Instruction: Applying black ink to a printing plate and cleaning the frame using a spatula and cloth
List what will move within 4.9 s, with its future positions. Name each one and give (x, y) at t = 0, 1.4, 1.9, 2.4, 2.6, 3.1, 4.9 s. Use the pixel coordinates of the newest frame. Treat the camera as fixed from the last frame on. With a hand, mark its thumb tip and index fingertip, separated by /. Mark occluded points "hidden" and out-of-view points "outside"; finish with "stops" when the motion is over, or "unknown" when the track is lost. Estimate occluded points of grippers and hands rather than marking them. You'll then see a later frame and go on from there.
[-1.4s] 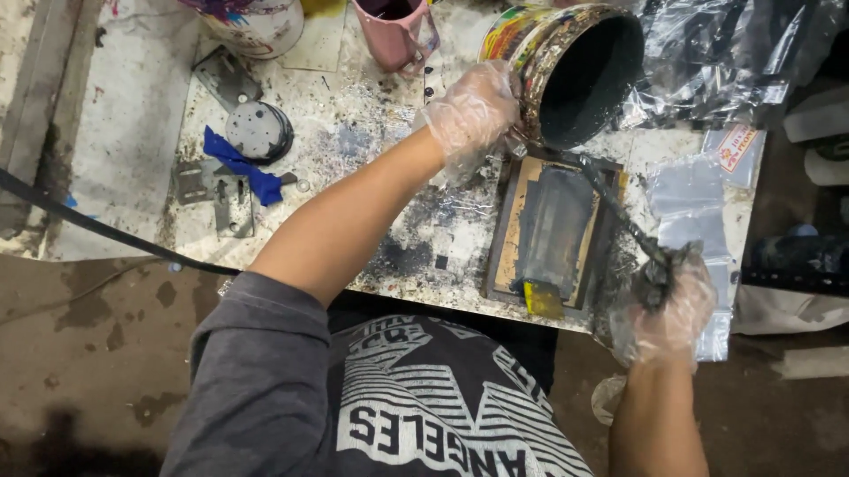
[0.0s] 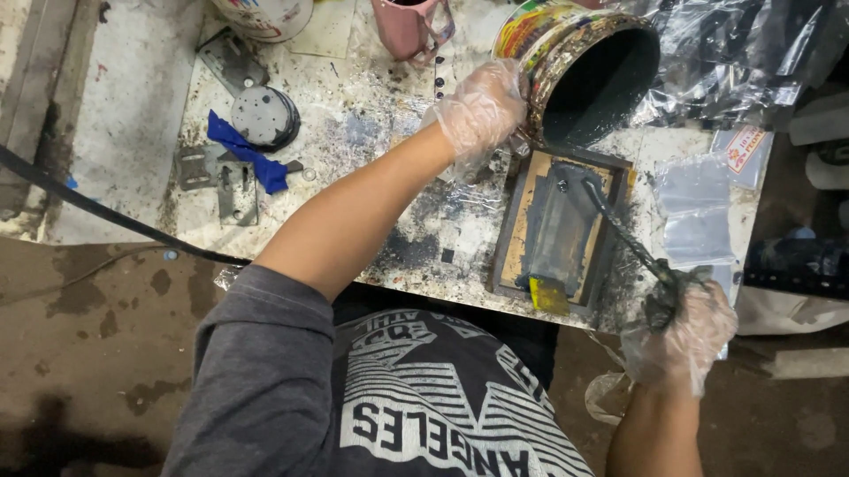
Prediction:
paint-splattered ink can: (578, 77) (564, 44) (563, 19) (549, 54) stops
long ink-coated spatula: (627, 238) (638, 69) hidden hidden hidden hidden hidden
small yellow squeegee: (548, 294) (548, 294) (548, 294) (560, 266) (588, 216) (569, 199) (578, 186)
left hand: (514, 112)/(523, 103) (501, 86)/(507, 86) (506, 51)/(504, 63) (494, 69)/(510, 92) (492, 134)/(497, 128) (507, 296)/(508, 254) (513, 260)/(504, 247)
right hand: (667, 281)/(669, 293) (638, 75)/(639, 66) (622, 215)/(611, 225) (568, 270)/(565, 285) (590, 232)/(593, 222) (573, 229)/(570, 219) (589, 198)/(587, 198)

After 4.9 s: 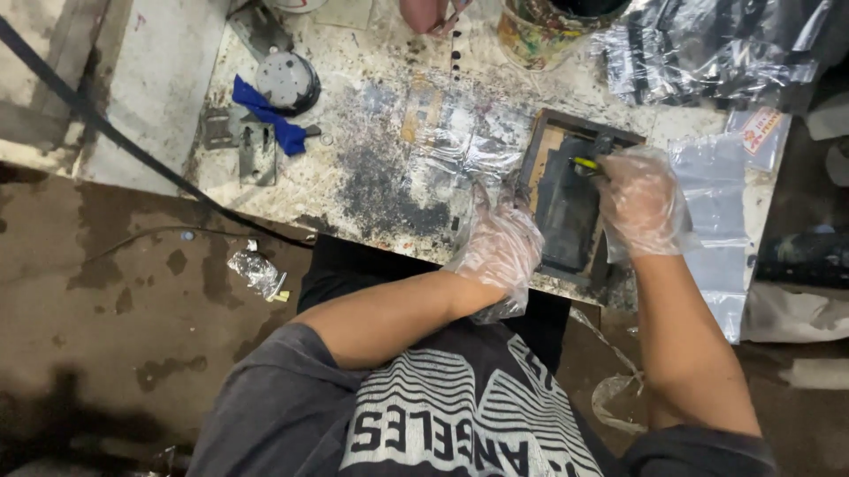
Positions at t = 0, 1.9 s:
small yellow squeegee: (586, 164) (566, 199)
left hand: (519, 230)/(510, 218) (509, 245)/(519, 225)
right hand: (597, 176)/(594, 176) (625, 205)/(613, 207)

